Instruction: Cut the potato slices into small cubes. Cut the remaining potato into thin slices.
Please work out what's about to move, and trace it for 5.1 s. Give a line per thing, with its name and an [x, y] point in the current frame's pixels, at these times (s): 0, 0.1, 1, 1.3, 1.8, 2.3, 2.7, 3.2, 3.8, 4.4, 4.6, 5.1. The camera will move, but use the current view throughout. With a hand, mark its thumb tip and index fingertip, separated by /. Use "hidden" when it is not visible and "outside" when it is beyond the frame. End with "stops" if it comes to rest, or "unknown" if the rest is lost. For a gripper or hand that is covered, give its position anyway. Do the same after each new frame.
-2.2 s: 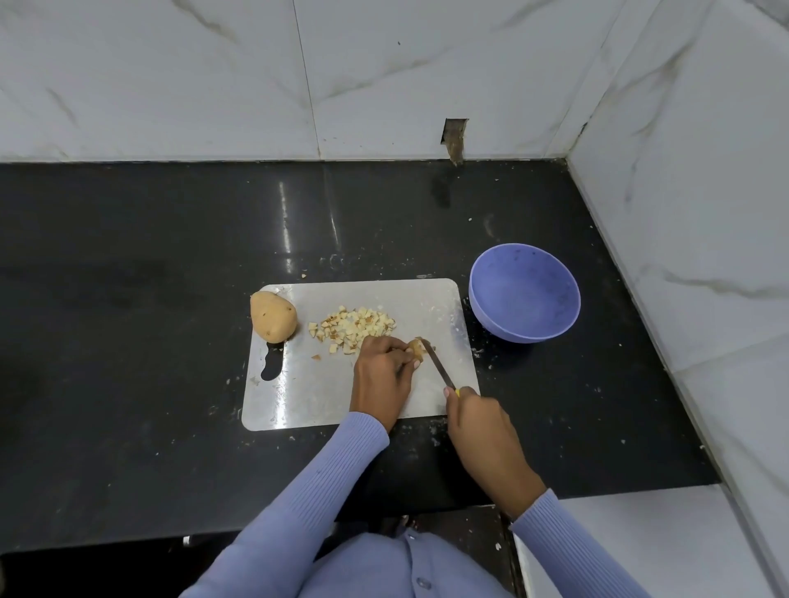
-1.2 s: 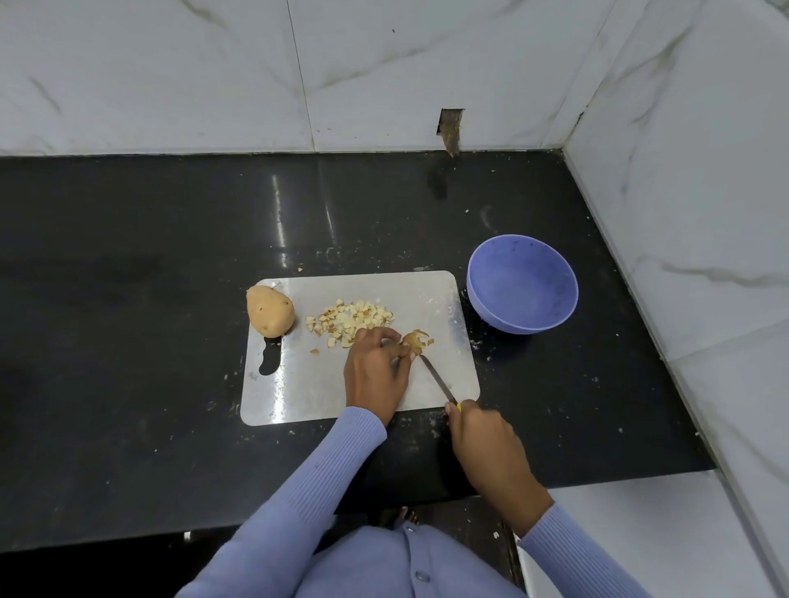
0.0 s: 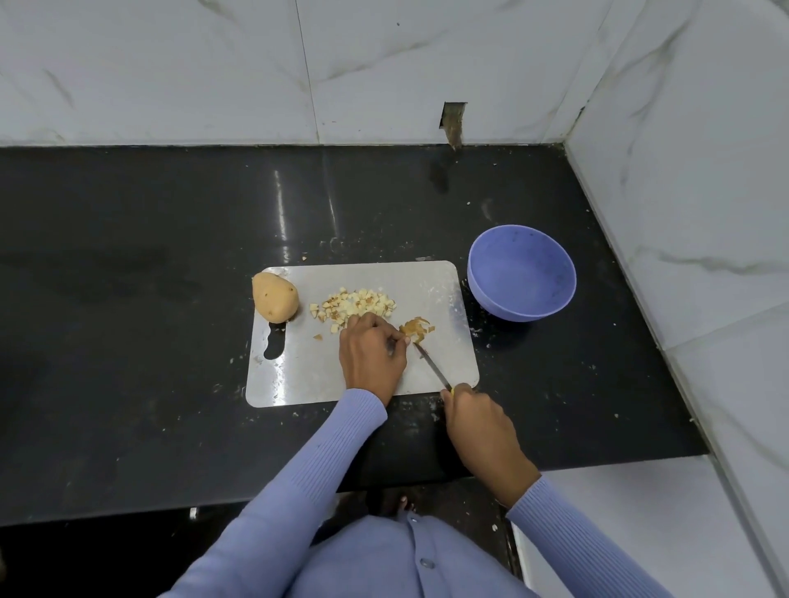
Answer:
yellow-handled knife: [441, 377] [445, 377] [401, 295] [427, 284] [411, 292] [449, 298] [404, 279] [384, 269] [368, 267] [418, 279] [451, 292] [469, 315]
whole potato: [275, 297] [275, 297] [275, 297] [275, 297] [275, 297] [275, 297] [275, 297] [275, 297] [281, 292] [336, 295] [394, 317] [421, 338]
pile of diced potato: [353, 306] [353, 306] [353, 306] [354, 300] [361, 302] [370, 306] [370, 303] [358, 311] [351, 305] stops
left hand: [402, 343]/[399, 346] [401, 340]/[398, 339] [374, 330]/[379, 319] [395, 338]/[391, 308] [381, 323]/[385, 317] [373, 319]/[373, 314] [367, 325]/[372, 313] [345, 312]/[354, 291] [299, 309]/[284, 267] [355, 321]/[345, 268] [410, 347]/[404, 287] [434, 369]/[424, 313]
right hand: [443, 385]/[454, 402] [444, 382]/[456, 404] [402, 331]/[410, 322] [424, 321]/[417, 314] [400, 331]/[412, 316] [432, 348]/[445, 332] [392, 315]/[400, 308] [375, 300]/[379, 297] [349, 293]/[358, 292] [395, 307]/[402, 306] [425, 321]/[437, 325] [446, 338]/[460, 345]

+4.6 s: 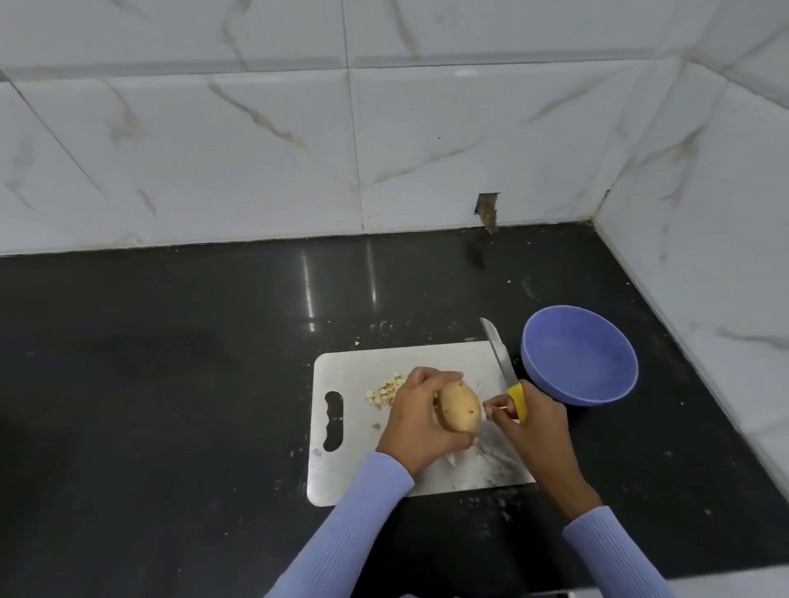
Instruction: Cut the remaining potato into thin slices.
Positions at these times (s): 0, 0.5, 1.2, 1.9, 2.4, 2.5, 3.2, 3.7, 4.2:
yellow-handled knife: [512, 379] [533, 402] [520, 442] [516, 444] [514, 446] [510, 444] [539, 454] [516, 441] [506, 433]
whole potato: [457, 407] [485, 427] [483, 425] [485, 426] [486, 425] [488, 427] [483, 429] [482, 428] [479, 424]
left hand: [478, 440]/[465, 376] [502, 462]/[484, 399] [501, 457]/[473, 394] [501, 460]/[478, 396] [501, 462]/[481, 398] [502, 463]/[486, 397] [498, 462]/[472, 402] stops
right hand: [487, 408]/[501, 414] [510, 426]/[526, 435] [521, 450]/[523, 466] [513, 455]/[519, 463] [511, 459]/[518, 473] [511, 458]/[516, 468] [534, 461]/[533, 486] [515, 445]/[513, 465] [504, 442]/[513, 459]

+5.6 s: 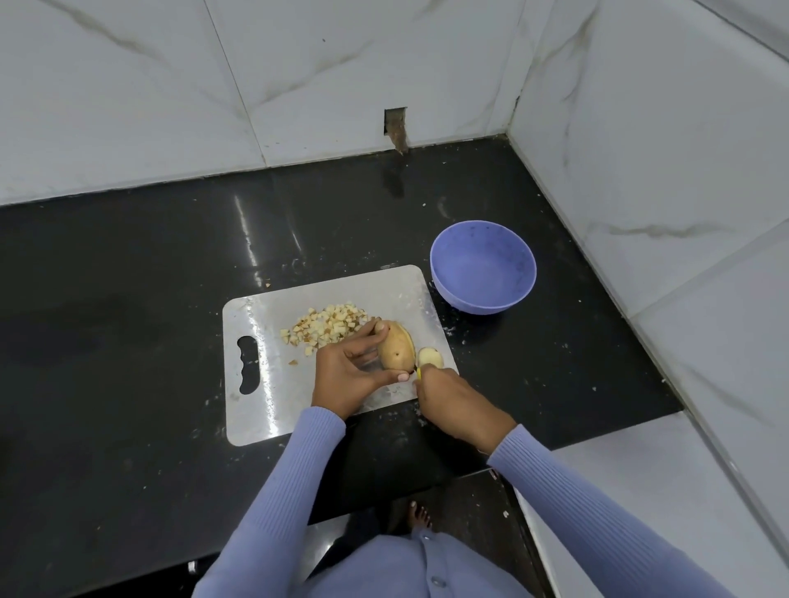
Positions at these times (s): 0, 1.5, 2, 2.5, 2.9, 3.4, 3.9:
yellow-handled knife: [419, 370] [417, 354] [413, 354] [414, 358] [419, 367] [442, 397] [433, 361]
right hand: [421, 389]/[422, 388] [415, 361]/[424, 367] [413, 367]/[420, 368] [419, 378]/[419, 368] [424, 386]/[426, 386] [444, 408]/[452, 413] [430, 370]/[436, 387]

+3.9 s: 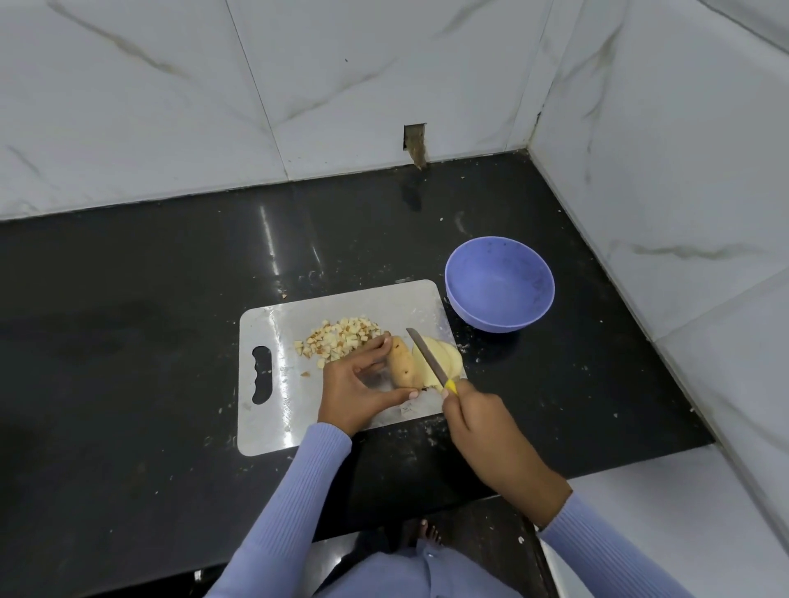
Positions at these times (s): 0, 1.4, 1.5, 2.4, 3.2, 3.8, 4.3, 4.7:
yellow-handled knife: [444, 379] [423, 383] [420, 378] [432, 407] [452, 388] [427, 380] [415, 372] [413, 377]
left hand: [418, 394]/[389, 341] [411, 394]/[387, 341] [411, 393]/[388, 341] [412, 392]/[391, 341] [408, 392]/[384, 337] [415, 392]/[388, 340] [408, 393]/[385, 342] [401, 389]/[389, 342]
right hand: [441, 387]/[446, 405] [429, 403]/[428, 394] [429, 398]/[425, 387] [438, 422]/[442, 430] [451, 399]/[453, 422] [427, 389]/[431, 411] [409, 378]/[420, 389] [413, 390]/[419, 391]

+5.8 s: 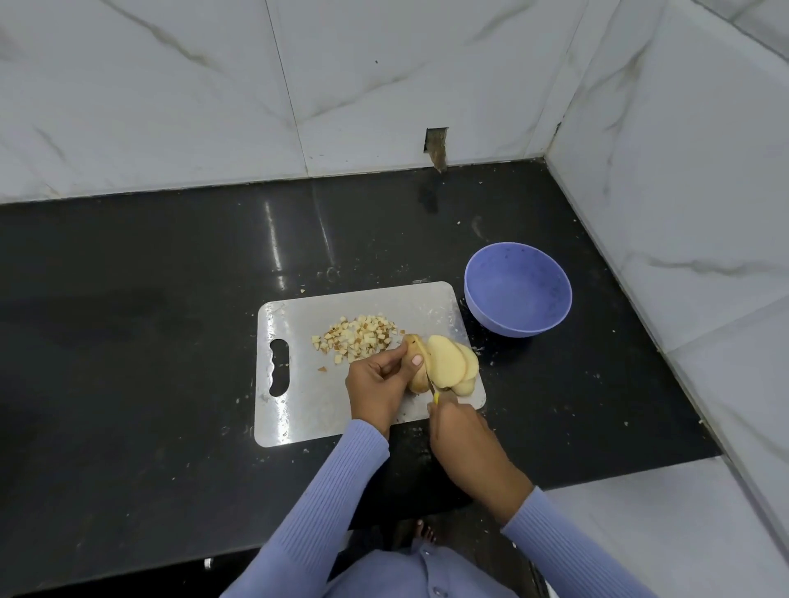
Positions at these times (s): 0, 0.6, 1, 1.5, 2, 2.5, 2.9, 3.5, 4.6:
yellow-handled knife: [434, 391] [431, 383] [450, 416] [482, 394] [456, 313] [441, 352] [440, 365] [434, 367] [449, 350]
left hand: [419, 360]/[405, 343] [429, 366]/[406, 342] [421, 368]/[402, 346] [426, 371]/[402, 346] [424, 376]/[405, 349] [427, 372]/[405, 348] [428, 371]/[404, 348] [424, 368]/[405, 348] [432, 374]/[410, 333]
right hand: [431, 399]/[436, 406] [431, 396]/[432, 401] [448, 426]/[456, 442] [472, 403]/[478, 428] [435, 342]/[450, 338] [443, 354]/[444, 376] [442, 365]/[446, 390] [436, 373]/[440, 385] [440, 361]/[445, 383]

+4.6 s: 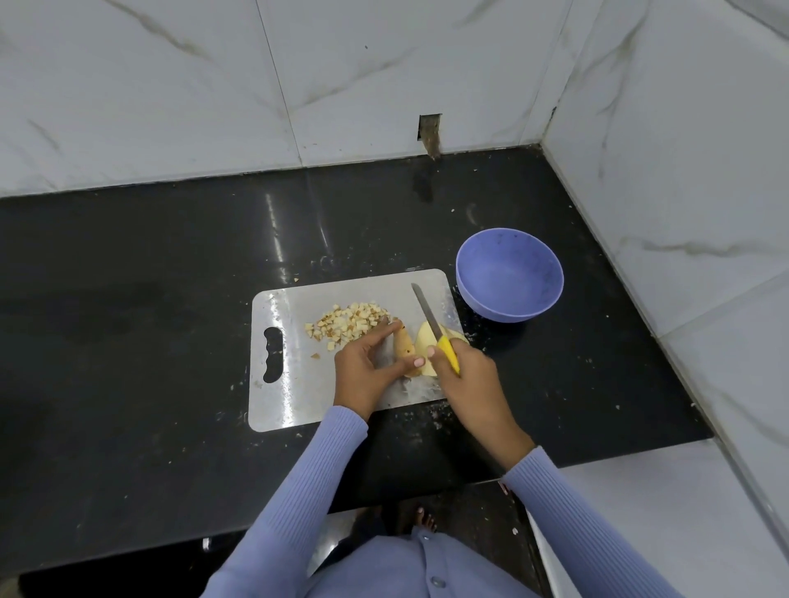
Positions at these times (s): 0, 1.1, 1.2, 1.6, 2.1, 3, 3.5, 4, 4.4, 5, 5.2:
yellow-handled knife: [439, 335] [427, 357] [427, 356] [428, 359] [429, 354] [427, 358] [419, 363] [421, 365] [421, 368] [455, 404] [468, 383]
left hand: [423, 359]/[401, 319] [425, 375]/[399, 326] [425, 373]/[400, 325] [427, 376]/[402, 327] [420, 378]/[405, 331] [416, 354]/[400, 335] [409, 349]/[395, 332] [418, 346]/[399, 331] [414, 347]/[397, 331] stops
right hand: [430, 346]/[435, 368] [421, 361]/[429, 364] [422, 363]/[431, 365] [422, 364]/[433, 373] [424, 358]/[434, 368] [424, 364]/[432, 378] [424, 370]/[423, 381] [426, 377]/[424, 385] [422, 377]/[423, 388] [451, 411]/[462, 435] [460, 392]/[469, 417]

